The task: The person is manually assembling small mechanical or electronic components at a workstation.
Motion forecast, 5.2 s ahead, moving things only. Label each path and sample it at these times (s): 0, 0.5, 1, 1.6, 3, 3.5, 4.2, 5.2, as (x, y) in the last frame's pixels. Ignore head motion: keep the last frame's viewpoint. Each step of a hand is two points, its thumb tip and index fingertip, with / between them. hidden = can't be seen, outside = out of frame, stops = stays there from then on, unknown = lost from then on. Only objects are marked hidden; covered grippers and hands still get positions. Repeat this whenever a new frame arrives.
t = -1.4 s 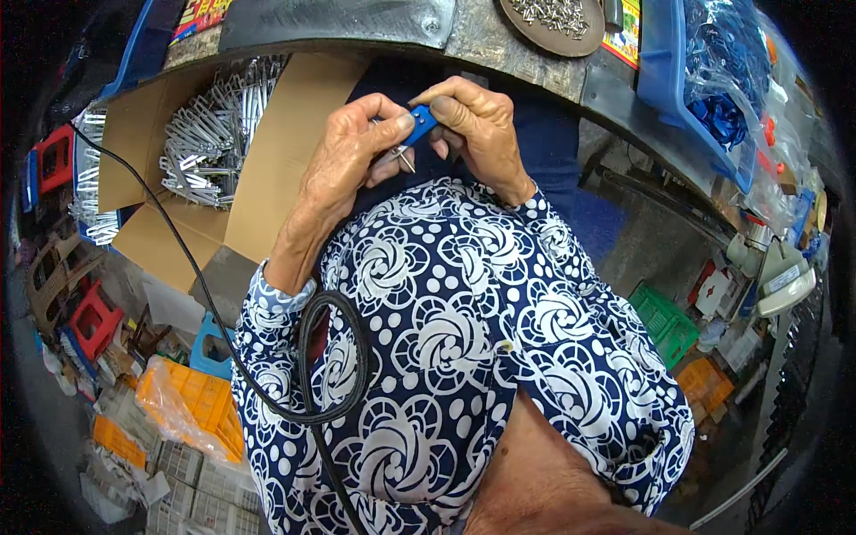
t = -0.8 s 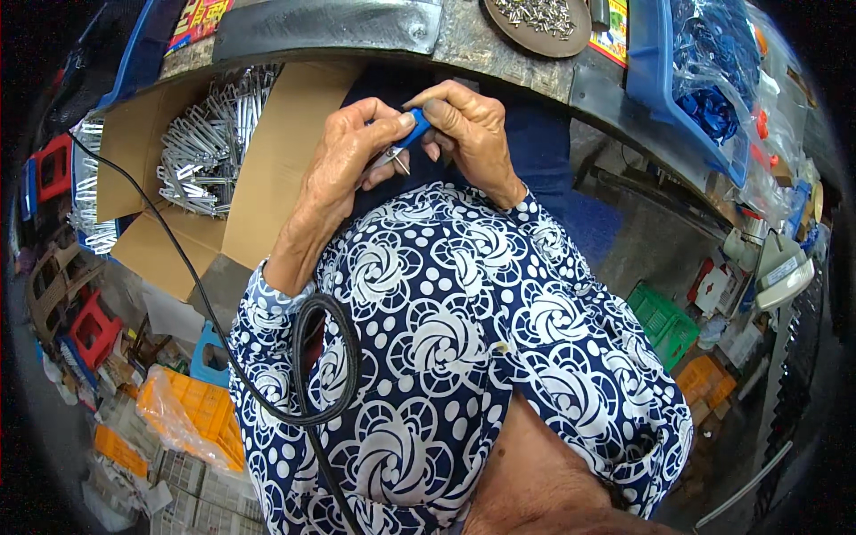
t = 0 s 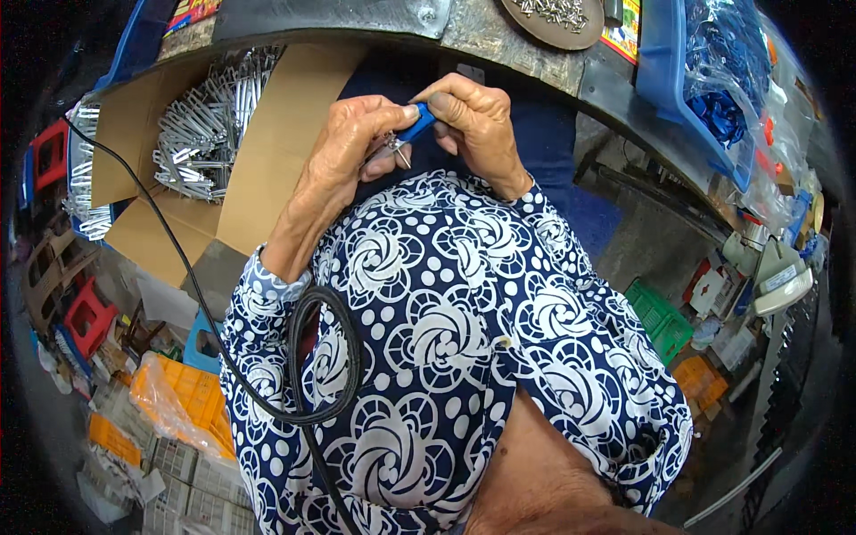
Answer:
metal drawing compass with blue head: (404, 135) (372, 158) (364, 184) (372, 181) (760, 61) hidden outside (366, 9)
small dark metal hammer: (613, 11) (613, 11) (613, 11) (613, 11) (613, 11) hidden outside hidden
left hand: (410, 109)/(404, 129) (381, 133)/(375, 157) (371, 160)/(369, 181) (378, 154)/(379, 173) unknown
right hand: (429, 97)/(418, 108) (396, 119)/(385, 129) (382, 147)/(373, 157) (390, 147)/(379, 155) unknown

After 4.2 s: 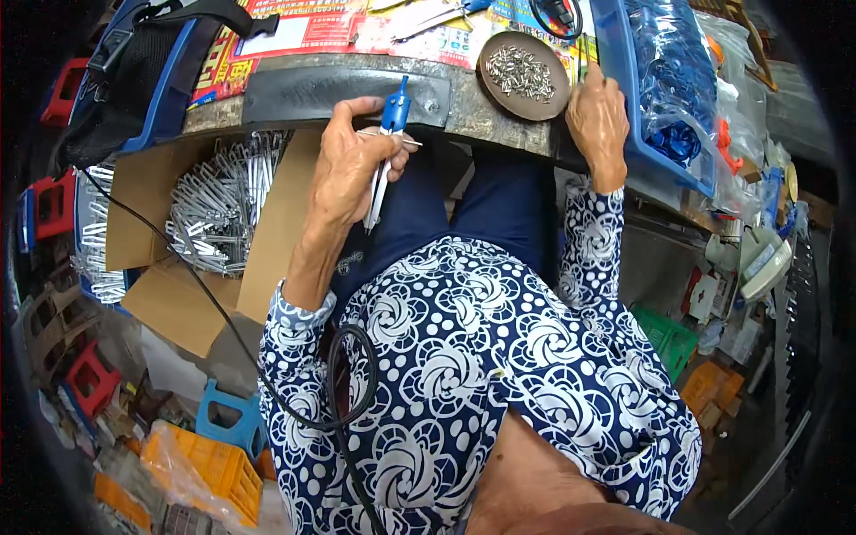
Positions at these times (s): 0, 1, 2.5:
metal drawing compass with blue head: (388, 144) (363, 160) (443, 44)
small dark metal hammer: (588, 56) (429, 93) outside
left hand: (398, 137)/(383, 110) (372, 155)/(356, 122) (457, 9)/(448, 28)
right hand: (578, 86)/(591, 69) (372, 109)/(371, 87) (635, 23)/(642, 7)

